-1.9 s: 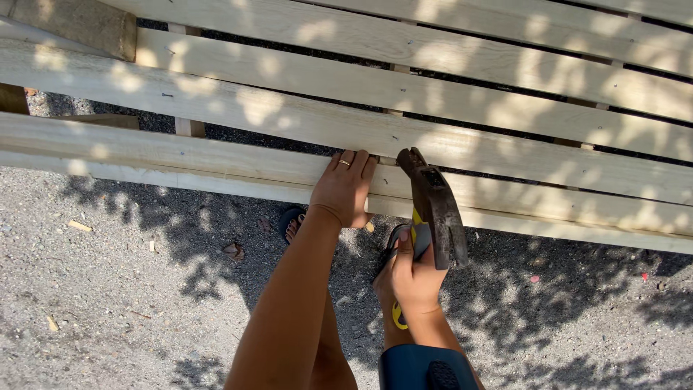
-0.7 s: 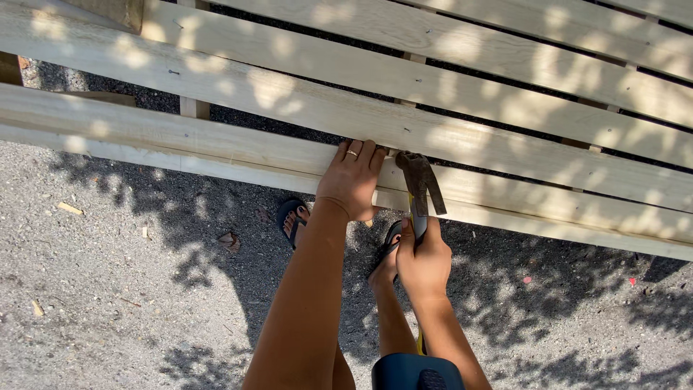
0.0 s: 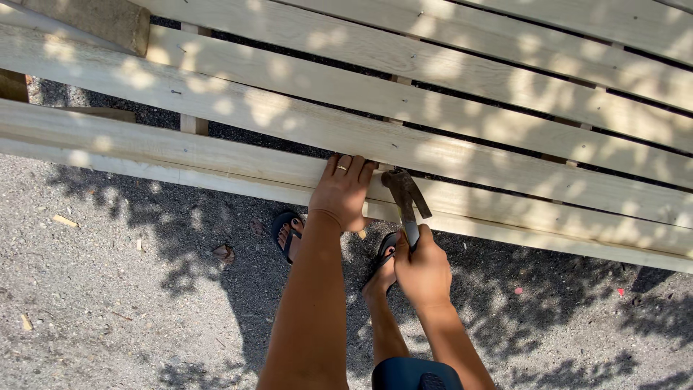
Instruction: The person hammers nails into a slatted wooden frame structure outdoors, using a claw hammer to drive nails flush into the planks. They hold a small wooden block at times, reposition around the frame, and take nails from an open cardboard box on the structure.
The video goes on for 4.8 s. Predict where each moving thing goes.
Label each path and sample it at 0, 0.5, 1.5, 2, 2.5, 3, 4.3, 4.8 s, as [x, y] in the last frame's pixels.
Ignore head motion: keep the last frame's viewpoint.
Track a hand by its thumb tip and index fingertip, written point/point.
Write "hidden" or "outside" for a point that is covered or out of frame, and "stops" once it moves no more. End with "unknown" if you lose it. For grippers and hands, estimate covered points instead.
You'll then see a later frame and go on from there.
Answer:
claw hammer with yellow and black handle: [409, 222] [391, 130] outside outside outside outside outside outside
wedge-shaped wooden block: [87, 19] [87, 19] outside outside outside outside outside outside
left hand: [366, 217]/[368, 162] [371, 216]/[375, 157] [125, 6]/outside outside outside/[29, 57] outside/[54, 51] [12, 2]/[29, 27] [33, 14]/[50, 44]
right hand: [400, 237]/[410, 242] [391, 139]/[409, 151] [306, 36]/[335, 40] [312, 29]/[342, 38] [318, 12]/[351, 19] [317, 0]/[352, 3] outside outside

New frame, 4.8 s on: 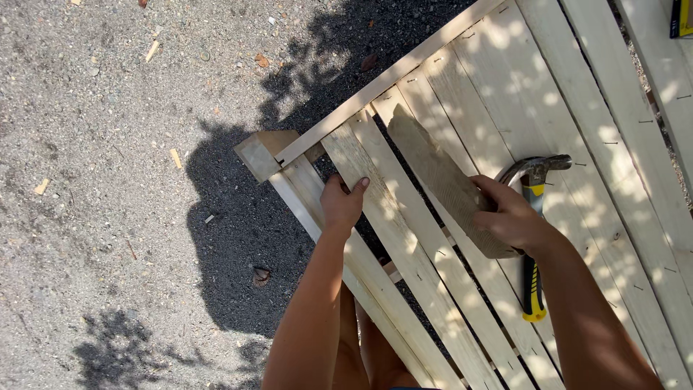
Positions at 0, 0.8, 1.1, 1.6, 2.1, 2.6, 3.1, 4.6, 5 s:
wedge-shaped wooden block: [452, 184] [397, 172] [414, 174] [502, 207] [499, 155] [504, 111] [481, 151] [604, 151] [593, 173]
open cardboard nail box: [682, 17] [682, 17] [682, 17] [682, 17] [682, 17] [682, 17] [682, 17] [669, 79] [679, 208]
left hand: [372, 174]/[354, 178] [370, 173]/[352, 178] [369, 173]/[352, 180] [359, 178]/[342, 178] [372, 146]/[370, 114] [383, 133]/[386, 111] [390, 91]/[397, 68] [631, 63]/[600, 67] [644, 178]/[624, 172]
right hand: [473, 216]/[465, 184] [430, 204]/[427, 184] [426, 189]/[443, 152] [546, 249]/[563, 254] [490, 191]/[508, 165] [494, 131]/[500, 130] [478, 152]/[490, 157] [550, 157]/[544, 159] [561, 132]/[554, 135]

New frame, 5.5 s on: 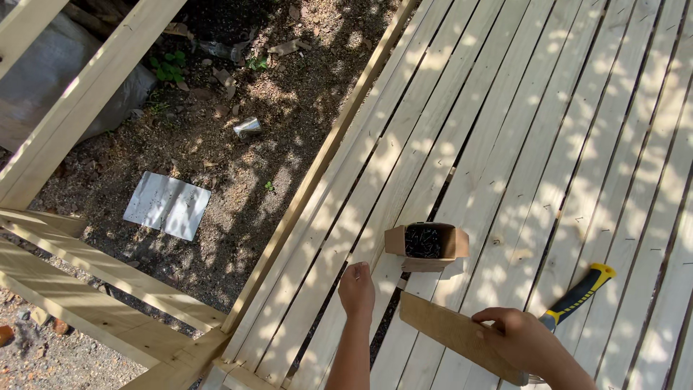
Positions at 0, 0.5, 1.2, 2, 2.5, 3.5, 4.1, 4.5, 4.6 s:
claw hammer with yellow and black handle: [563, 308] [548, 319] [490, 363] [350, 273] [356, 249] [345, 266] [339, 257] [346, 247] [343, 249]
wedge-shaped wooden block: [460, 334] [404, 292] stops
left hand: [365, 260]/[365, 264] [366, 294]/[359, 288] [305, 275]/[279, 261] [323, 263]/[291, 245] [324, 262]/[293, 244] [311, 265]/[292, 238] [259, 361]/[237, 370] [256, 364]/[264, 368] [256, 362]/[260, 366]
right hand: [477, 330]/[478, 320] [536, 320]/[525, 299] [487, 376]/[479, 364] [344, 269]/[351, 277] [337, 256]/[344, 264] [335, 256]/[347, 265] [327, 245]/[341, 253] [331, 238]/[344, 243] [329, 243]/[343, 247]

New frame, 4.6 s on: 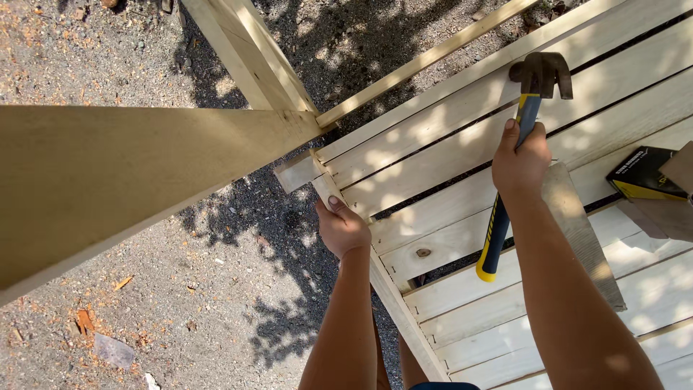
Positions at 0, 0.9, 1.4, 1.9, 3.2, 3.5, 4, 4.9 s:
claw hammer with yellow and black handle: [520, 143] [629, 354] [550, 318] [564, 289] [498, 285] [472, 286] [499, 305] [426, 144]
wedge-shaped wooden block: [581, 236] [578, 243] [484, 186] [415, 171] [404, 200] [395, 199] stops
left hand: [332, 197]/[326, 199] [575, 246]/[597, 230] [462, 177]/[442, 163] [419, 149]/[388, 153] [394, 186]/[396, 170] [391, 182]/[386, 168] [389, 182]/[386, 173] [392, 191]/[390, 175]
right hand: [508, 122]/[513, 139] [612, 340]/[593, 342] [537, 312]/[525, 310] [561, 283]/[540, 271] [493, 293]/[487, 307] [467, 291]/[466, 304] [482, 294]/[478, 307] [400, 158]/[414, 140]

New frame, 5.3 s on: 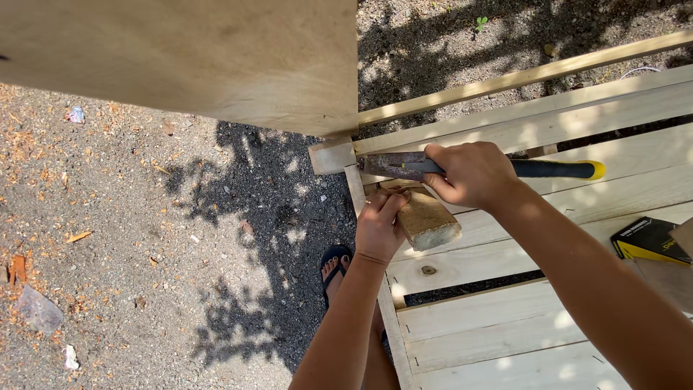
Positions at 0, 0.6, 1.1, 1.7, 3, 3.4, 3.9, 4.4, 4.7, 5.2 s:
claw hammer with yellow and black handle: [460, 168] [454, 161] [458, 166] [458, 167] [514, 187] stops
right hand: [424, 177]/[436, 161] [429, 172]/[439, 161] [441, 176]/[444, 153] [433, 179]/[442, 165] [435, 157]/[438, 146] [372, 182]/[363, 136] [374, 180]/[364, 136] [375, 175]/[370, 169] [394, 144]/[390, 137] [373, 180]/[367, 174]

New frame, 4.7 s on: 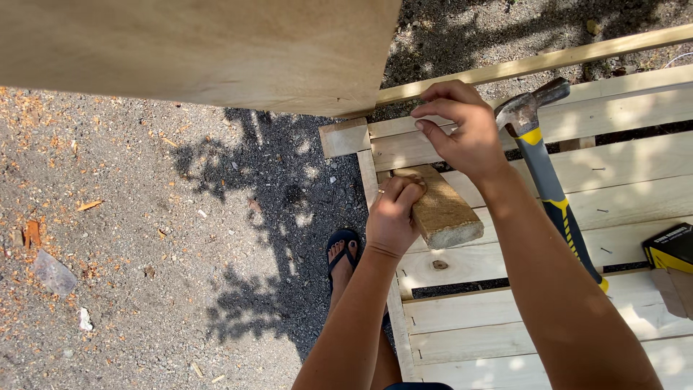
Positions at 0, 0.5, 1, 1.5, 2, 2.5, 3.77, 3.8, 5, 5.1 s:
claw hammer with yellow and black handle: [550, 186] [550, 186] [550, 186] [508, 180] [476, 179] [476, 169] [486, 174] [486, 172] [484, 166] [486, 160]
wedge-shaped wooden block: [442, 208] [440, 218] [438, 209] [438, 209] [440, 211] [438, 210] [438, 211] [438, 210] [426, 204] [424, 202]
left hand: [423, 206]/[422, 191] [423, 210]/[420, 192] [419, 205]/[418, 190] [409, 207]/[417, 192] [411, 206]/[416, 191] [409, 207]/[415, 194] [413, 204]/[415, 191] [414, 205]/[415, 191] [429, 211]/[400, 186] [429, 213]/[399, 185]
right hand: [411, 128]/[408, 119] [386, 164]/[380, 158] [523, 176]/[552, 159] [488, 192]/[496, 186] [453, 184]/[466, 172] [454, 179]/[467, 167] [461, 181]/[476, 171] [461, 181]/[476, 169] [454, 169]/[468, 154] [453, 168]/[465, 154]

